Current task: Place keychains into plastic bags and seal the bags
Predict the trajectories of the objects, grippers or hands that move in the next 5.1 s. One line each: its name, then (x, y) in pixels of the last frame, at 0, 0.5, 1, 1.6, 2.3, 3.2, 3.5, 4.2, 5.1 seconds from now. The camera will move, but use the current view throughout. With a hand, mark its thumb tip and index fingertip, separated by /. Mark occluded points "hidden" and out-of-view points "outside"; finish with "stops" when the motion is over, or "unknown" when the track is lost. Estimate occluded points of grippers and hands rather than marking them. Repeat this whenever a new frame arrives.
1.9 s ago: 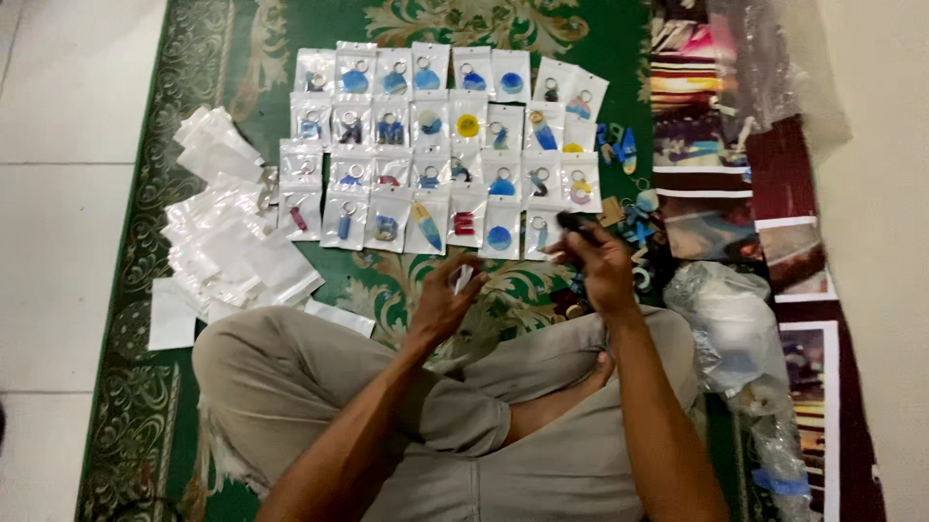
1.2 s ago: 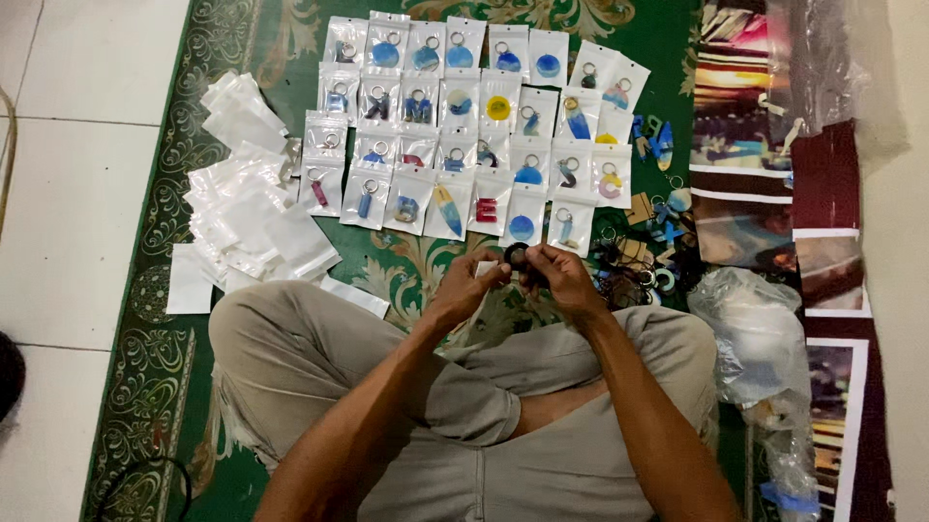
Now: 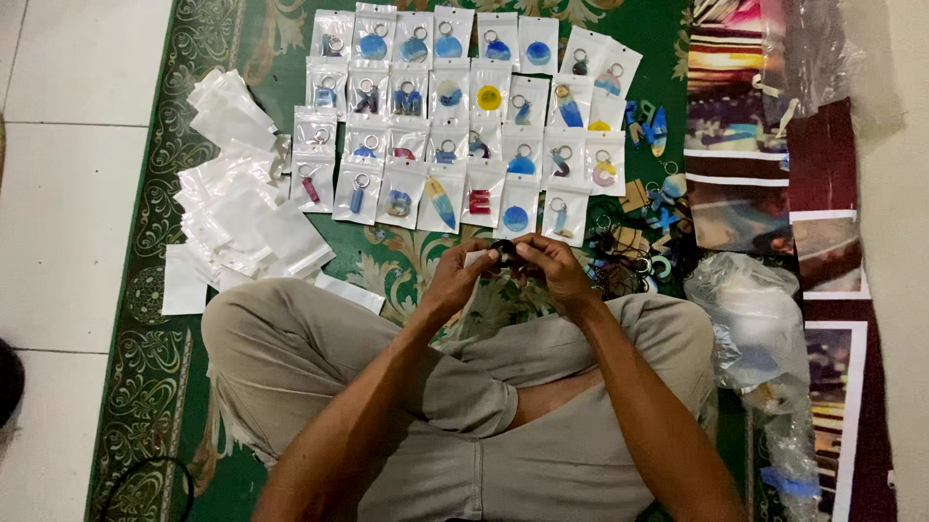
small white zip bag: (475, 265) (475, 273) (474, 285) (475, 265) (472, 264) (472, 288) (468, 283) (472, 288) (472, 267)
right hand: (519, 244)/(508, 251) (507, 258)/(506, 260) (499, 267)/(503, 265) (500, 263)/(499, 263) (502, 264)/(501, 266) (499, 269)/(498, 262) (498, 268)/(498, 261) (514, 244)/(509, 247) (520, 245)/(505, 233)

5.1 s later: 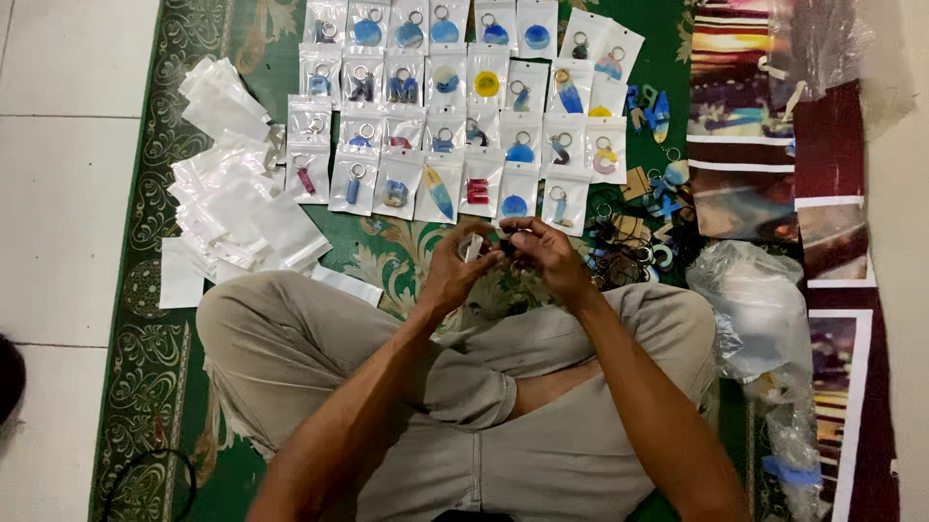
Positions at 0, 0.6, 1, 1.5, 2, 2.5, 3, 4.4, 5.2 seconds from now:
black letter C keychain: (508, 245) (507, 240) (503, 251) (494, 255) (490, 247) (486, 240) (483, 243) (480, 249) (486, 278)
small white zip bag: (470, 258) (467, 259) (461, 262) (461, 263) (465, 266) (478, 237) (486, 243) (492, 249) (490, 266)
left hand: (504, 254)/(494, 233) (498, 269)/(484, 204) (486, 275)/(491, 208) (486, 266)/(488, 208) (500, 296)/(515, 217) (488, 245)/(477, 233) (500, 263)/(493, 247) (503, 249)/(489, 255) (486, 241)/(488, 241)
right hand: (518, 235)/(503, 223) (518, 240)/(508, 226) (508, 235)/(514, 258) (502, 240)/(500, 263) (498, 265)/(504, 272) (501, 243)/(513, 258) (500, 253)/(508, 260) (506, 238)/(504, 241) (504, 243)/(508, 248)

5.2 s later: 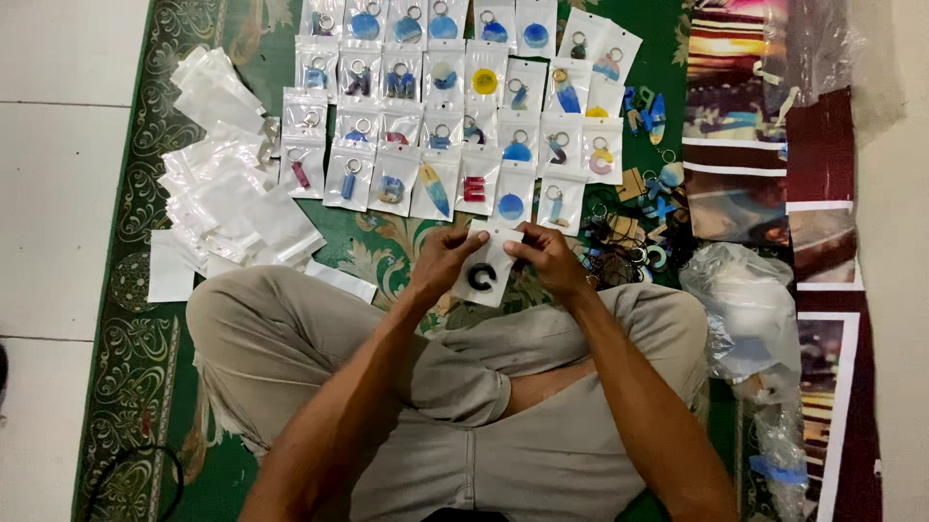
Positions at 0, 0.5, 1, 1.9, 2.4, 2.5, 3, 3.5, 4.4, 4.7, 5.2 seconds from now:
black letter C keychain: (482, 276) (486, 276) (486, 279) (485, 273) (490, 271) (489, 271) (487, 243) (398, 165) (393, 147) stops
small white zip bag: (486, 264) (489, 264) (491, 269) (487, 261) (491, 259) (491, 259) (494, 231) (398, 159) (395, 138) stops
small white zip bag: hidden hidden hidden hidden hidden hidden hidden hidden (224, 113) (222, 95) (357, 100)
left hand: (483, 238)/(485, 239) (487, 235)/(482, 252) (496, 239)/(498, 262) (479, 214)/(469, 255) (469, 221)/(477, 250) (467, 219)/(474, 253) (412, 189)/(409, 191) (259, 152)/(249, 155) (216, 121)/(167, 111) (193, 87)/(192, 80) (330, 93)/(333, 77)
right hand: (501, 241)/(505, 246) (507, 236)/(511, 244) (500, 243)/(505, 250) (497, 235)/(505, 252) (518, 225)/(509, 236) (517, 227)/(511, 241) (504, 223)/(509, 229) (413, 142)/(421, 162) (252, 132)/(254, 112) (262, 118)/(274, 102) (427, 128)/(430, 113)

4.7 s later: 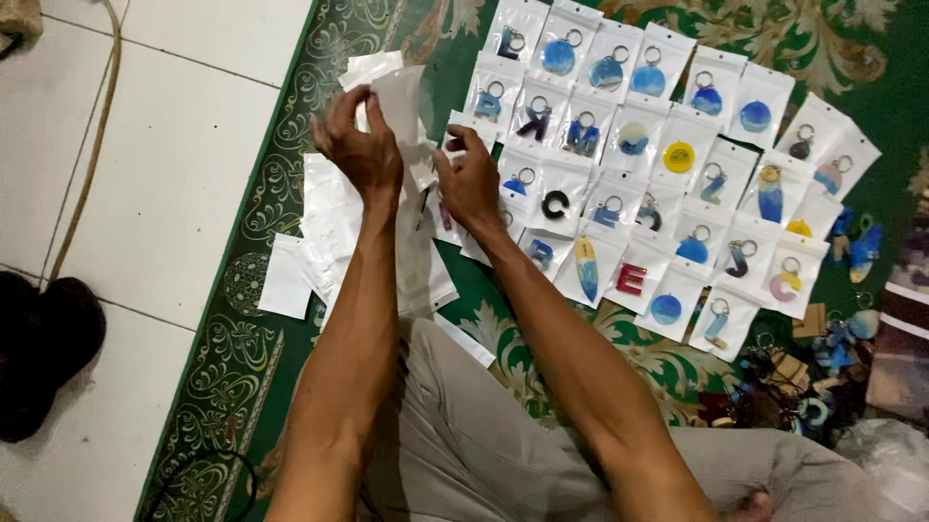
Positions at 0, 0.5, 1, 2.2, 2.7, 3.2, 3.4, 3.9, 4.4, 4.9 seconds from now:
small white zip bag: (398, 113) (575, 183) (673, 352) (692, 342) (704, 339) (690, 362) (691, 363) (705, 367) (678, 342) (656, 326)
left hand: (372, 100)/(372, 91) (548, 168)/(563, 155) (678, 332)/(691, 326) (691, 347)/(720, 330) (694, 369)/(743, 330) (678, 373)/(732, 344) (685, 377)/(738, 352) (686, 386)/(741, 365) (666, 356)/(690, 328) (668, 333)/(680, 314)
right hand: (433, 148)/(447, 128) (650, 240)/(655, 219) (712, 366)/(698, 352) (700, 348)/(706, 338) (726, 346)/(721, 339) (707, 350)/(706, 349) (701, 350)/(702, 349) (691, 354)/(698, 364) (723, 344)/(712, 342) (850, 348)/(848, 353)

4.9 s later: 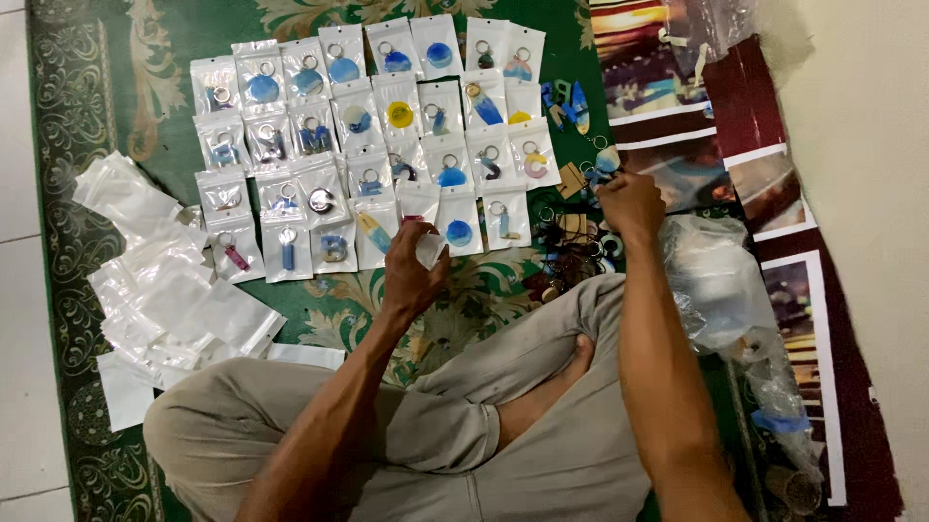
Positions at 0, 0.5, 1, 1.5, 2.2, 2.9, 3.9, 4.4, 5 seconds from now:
small white zip bag: (430, 251) (430, 251) (425, 252) (425, 281) (431, 286) (425, 285) (427, 282) (422, 262) (424, 291)
blue letter keychain: (594, 177) (592, 176) (564, 205) (447, 240) (443, 233) (438, 233) (440, 232) (436, 239) (447, 235)
left hand: (441, 251)/(434, 231) (450, 248)/(439, 225) (442, 240)/(445, 237) (434, 231)/(438, 229) (440, 236)/(442, 231) (437, 235)/(435, 225) (445, 239)/(436, 219) stops
right hand: (600, 185)/(605, 189) (598, 179)/(610, 194) (562, 186)/(560, 193) (460, 234)/(456, 239) (451, 242)/(455, 231) (450, 236)/(452, 232) (447, 242)/(453, 239) (443, 237)/(443, 235) (445, 247)/(450, 220)

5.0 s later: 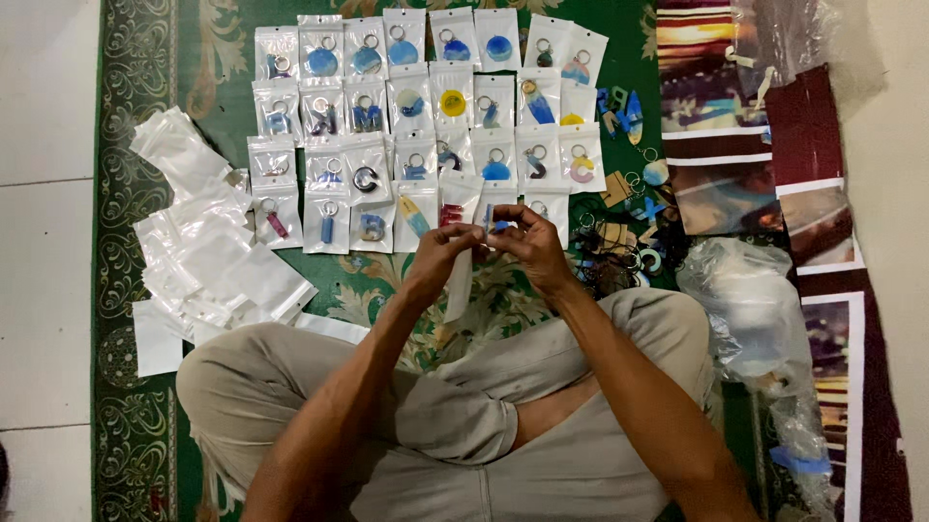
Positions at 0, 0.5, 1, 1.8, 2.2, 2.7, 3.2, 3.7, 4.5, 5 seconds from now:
small white zip bag: (459, 280) (460, 276) (465, 254) (463, 248) (466, 281) (457, 273) (470, 246) (471, 239) (436, 259) (467, 221)
left hand: (482, 233)/(485, 232) (481, 232)/(485, 228) (498, 246)/(490, 220) (482, 244)/(477, 207) (483, 231)/(482, 214) (478, 232)/(469, 207) (484, 248)/(490, 206) (482, 247)/(477, 183) (504, 258)/(518, 218) (460, 230)/(438, 204)
right hand: (486, 238)/(494, 213) (481, 242)/(484, 212) (491, 232)/(492, 211) (486, 238)/(489, 214) (485, 241)/(497, 219) (488, 235)/(486, 221) (482, 233)/(486, 219) (492, 228)/(496, 220) (491, 252)/(488, 244) (493, 227)/(502, 220)

